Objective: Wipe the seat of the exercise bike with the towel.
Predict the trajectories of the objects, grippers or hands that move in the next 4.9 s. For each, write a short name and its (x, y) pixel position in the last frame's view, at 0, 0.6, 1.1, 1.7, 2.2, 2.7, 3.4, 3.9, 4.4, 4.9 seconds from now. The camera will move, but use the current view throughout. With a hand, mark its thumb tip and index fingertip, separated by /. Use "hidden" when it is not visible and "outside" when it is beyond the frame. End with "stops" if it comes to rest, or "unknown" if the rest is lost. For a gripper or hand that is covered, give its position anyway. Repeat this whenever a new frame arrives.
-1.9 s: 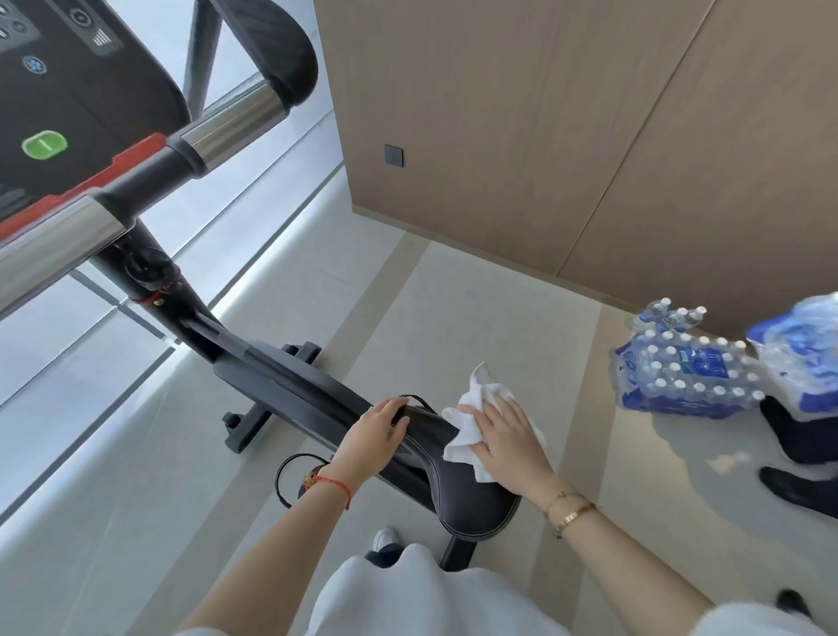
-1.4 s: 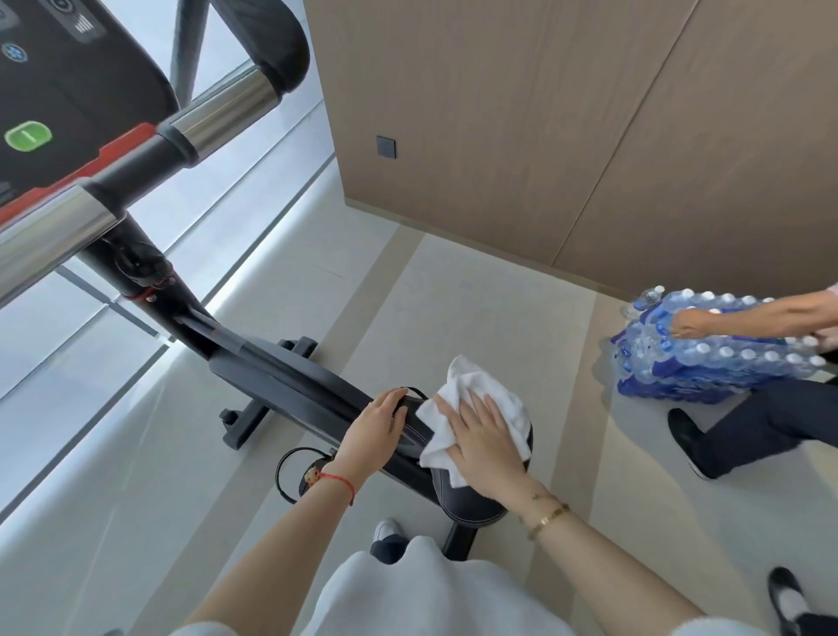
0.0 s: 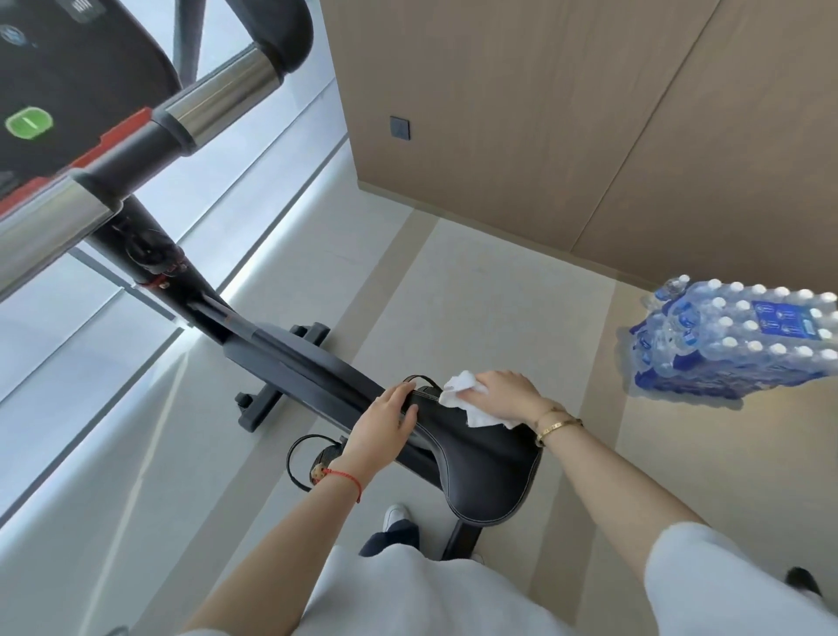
white towel: (474, 400) (453, 400) (492, 395) (491, 403) (492, 408) (455, 409) (515, 425) (516, 433) (478, 416) (467, 410)
right hand: (455, 388)/(469, 397) (434, 387)/(456, 402) (487, 386)/(484, 382) (468, 427)/(470, 396) (487, 419)/(485, 397) (445, 393)/(451, 396) (504, 430)/(523, 398) (498, 462)/(514, 415) (443, 446)/(444, 395) (443, 430)/(435, 391)

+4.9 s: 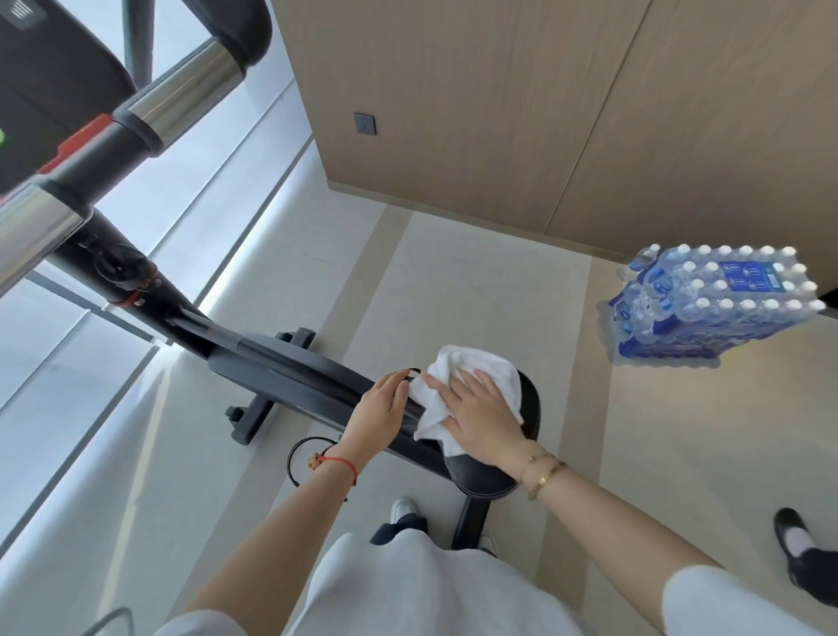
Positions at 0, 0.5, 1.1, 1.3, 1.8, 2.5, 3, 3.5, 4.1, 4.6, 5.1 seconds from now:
white towel: (463, 389) (447, 385) (507, 391) (508, 384) (512, 417) (489, 406) (439, 383) (476, 370) (514, 403) (487, 387) (469, 390)
right hand: (442, 411)/(430, 375) (439, 369)/(461, 382) (505, 393)/(509, 366) (508, 377)/(507, 365) (491, 443)/(507, 398) (476, 452)/(461, 408) (424, 366)/(439, 384) (471, 359)/(476, 369) (502, 420)/(516, 379) (475, 413)/(464, 382) (448, 402)/(442, 380)

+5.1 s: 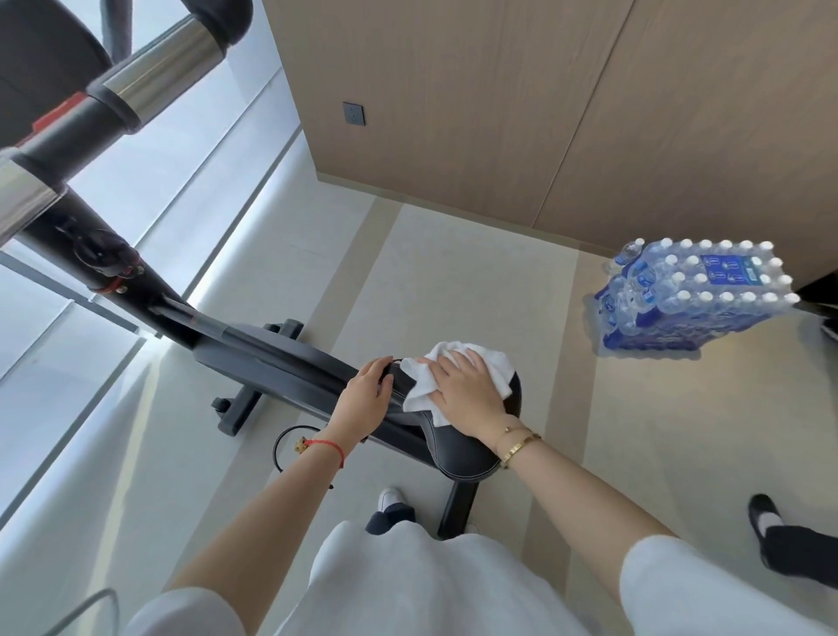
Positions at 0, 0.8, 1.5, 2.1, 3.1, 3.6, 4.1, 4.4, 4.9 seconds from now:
white towel: (453, 376) (487, 379) (457, 370) (454, 370) (494, 364) (495, 408) (483, 400) (463, 392) (461, 399)
right hand: (432, 387)/(426, 367) (486, 382)/(491, 354) (457, 363)/(462, 363) (453, 387)/(439, 368) (493, 347)/(493, 348) (494, 414)/(506, 394) (457, 438)/(454, 395) (430, 429)/(427, 381) (428, 446)/(428, 389)

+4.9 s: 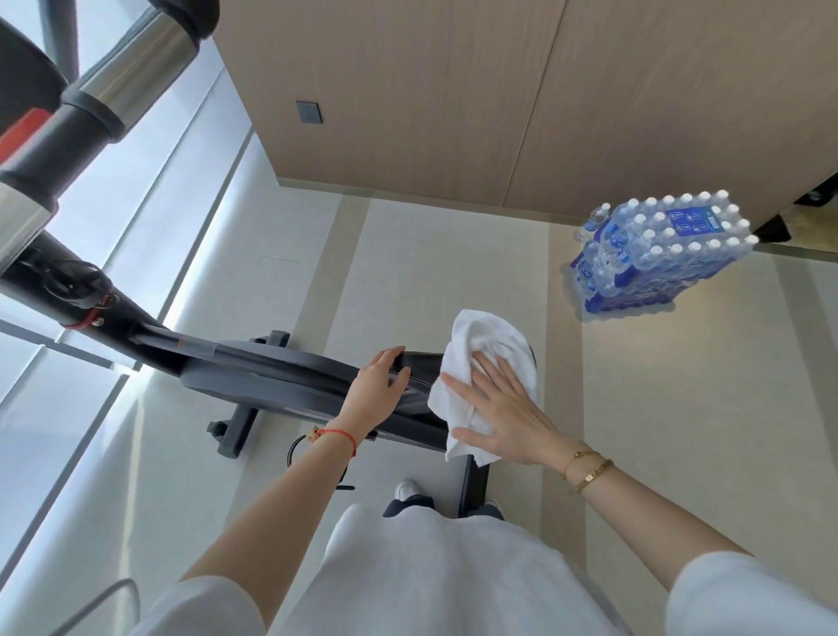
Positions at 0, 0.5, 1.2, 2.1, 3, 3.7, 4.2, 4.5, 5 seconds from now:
white towel: (481, 374) (477, 366) (445, 359) (508, 367) (498, 370) (468, 367) (490, 374) (492, 357) (448, 357)
right hand: (456, 424)/(447, 369) (441, 400)/(446, 351) (420, 344)/(447, 362) (503, 357)/(516, 330) (468, 406)/(469, 369) (432, 400)/(432, 354) (458, 416)/(464, 372) (483, 353)/(493, 329) (427, 340)/(446, 357)

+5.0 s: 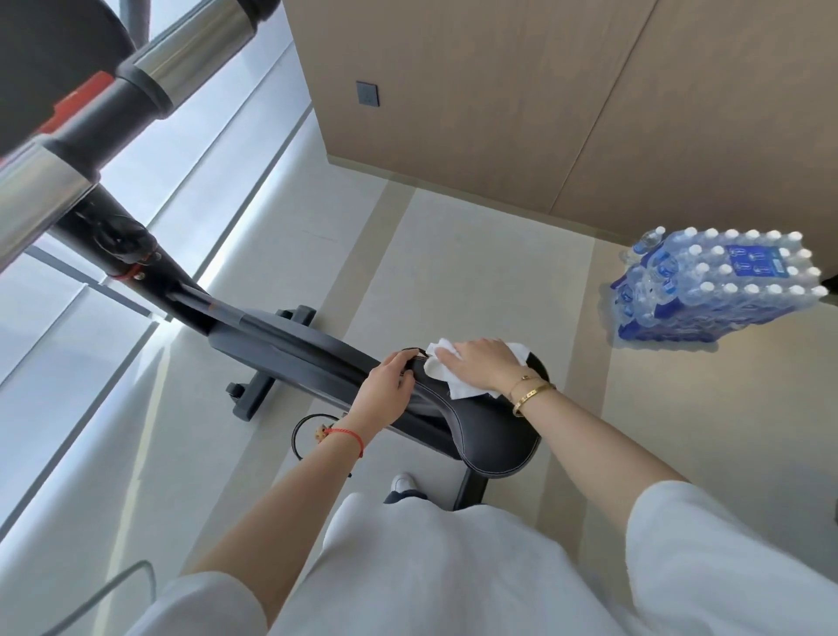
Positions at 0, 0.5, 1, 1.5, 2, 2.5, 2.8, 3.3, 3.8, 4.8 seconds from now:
white towel: (461, 370) (458, 367) (492, 369) (507, 374) (508, 359) (518, 362) (525, 397) (502, 376) (478, 374) (469, 372)
left hand: (406, 369)/(418, 349) (406, 370)/(419, 349) (406, 370)/(418, 349) (406, 371)/(417, 349) (408, 369)/(415, 349) (424, 368)/(417, 348) (424, 369)/(416, 349) (422, 370)/(416, 351) (417, 370)/(416, 350) (415, 371)/(417, 350)
right hand: (442, 350)/(460, 369) (439, 346)/(449, 358) (483, 355)/(488, 357) (503, 369)/(508, 350) (511, 343)/(513, 350) (520, 342)/(517, 351) (518, 391)/(537, 363) (478, 383)/(478, 357) (460, 360)/(472, 362) (452, 355)/(464, 366)

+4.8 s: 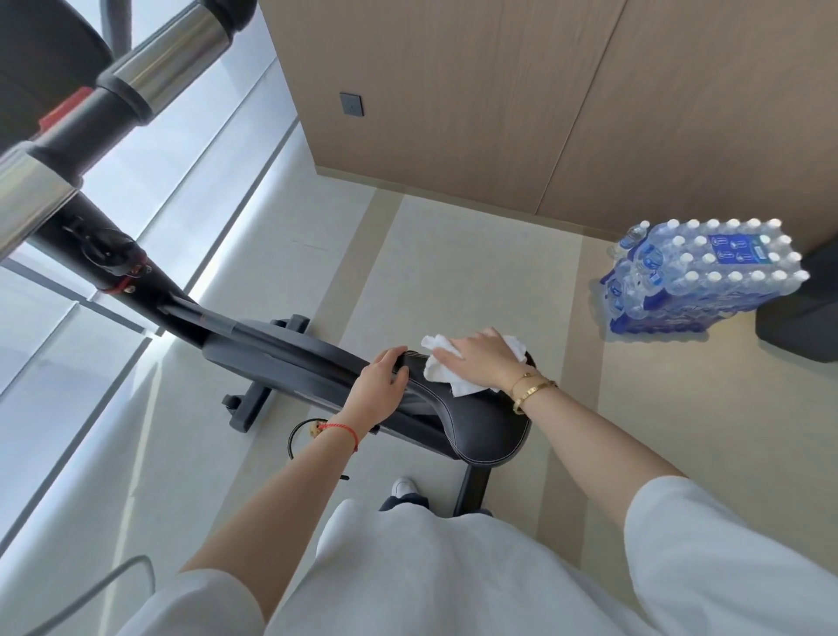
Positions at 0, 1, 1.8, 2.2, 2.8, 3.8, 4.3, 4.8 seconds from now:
white towel: (457, 365) (511, 370) (468, 374) (475, 373) (470, 364) (501, 370) (505, 371) (495, 362)
right hand: (439, 349)/(452, 360) (512, 352)/(519, 351) (430, 406)/(441, 359) (435, 393)/(445, 356) (460, 361)/(472, 360) (495, 354)/(514, 340) (502, 357)/(511, 341) (472, 373)/(480, 343)

